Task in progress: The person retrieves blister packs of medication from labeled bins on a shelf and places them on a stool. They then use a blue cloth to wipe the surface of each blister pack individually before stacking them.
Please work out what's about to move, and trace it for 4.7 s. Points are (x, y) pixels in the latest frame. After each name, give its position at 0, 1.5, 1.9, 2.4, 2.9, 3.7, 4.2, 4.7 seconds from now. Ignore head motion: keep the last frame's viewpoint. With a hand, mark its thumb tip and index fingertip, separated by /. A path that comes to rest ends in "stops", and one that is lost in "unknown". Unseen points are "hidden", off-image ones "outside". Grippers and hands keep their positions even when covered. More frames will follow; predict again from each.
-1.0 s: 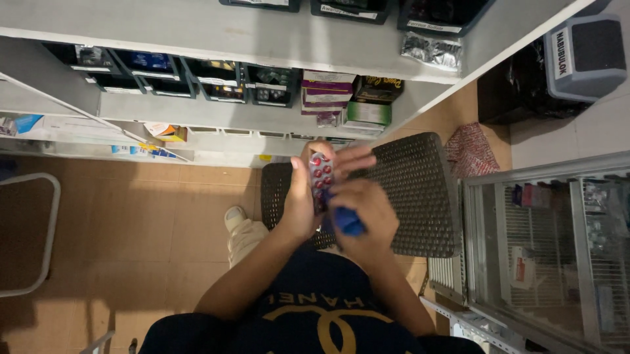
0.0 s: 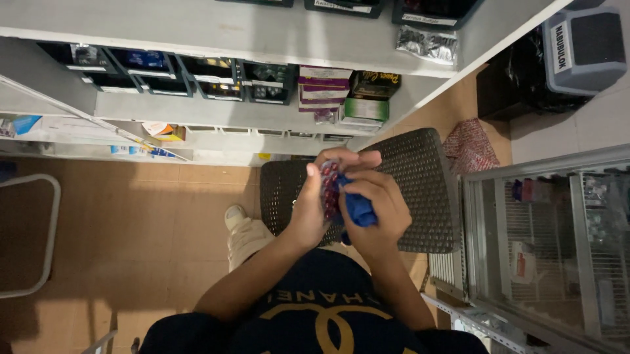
blister pack of red pills: (329, 189) (310, 176) (330, 196) (329, 193) (330, 188) (360, 139) hidden hidden
blue cloth: (357, 206) (324, 234) (350, 209) (345, 211) (336, 222) (374, 204) (408, 89) (411, 128)
left hand: (305, 163)/(355, 157) (287, 142)/(324, 117) (319, 161)/(363, 142) (312, 160)/(350, 138) (300, 160)/(365, 143) (350, 145)/(345, 105) unknown
right hand: (339, 192)/(347, 186) (324, 238)/(319, 206) (335, 193)/(342, 181) (339, 204)/(342, 180) (320, 211)/(324, 198) (371, 162)/(379, 163) (425, 19)/(435, 31) (420, 74)/(421, 72)

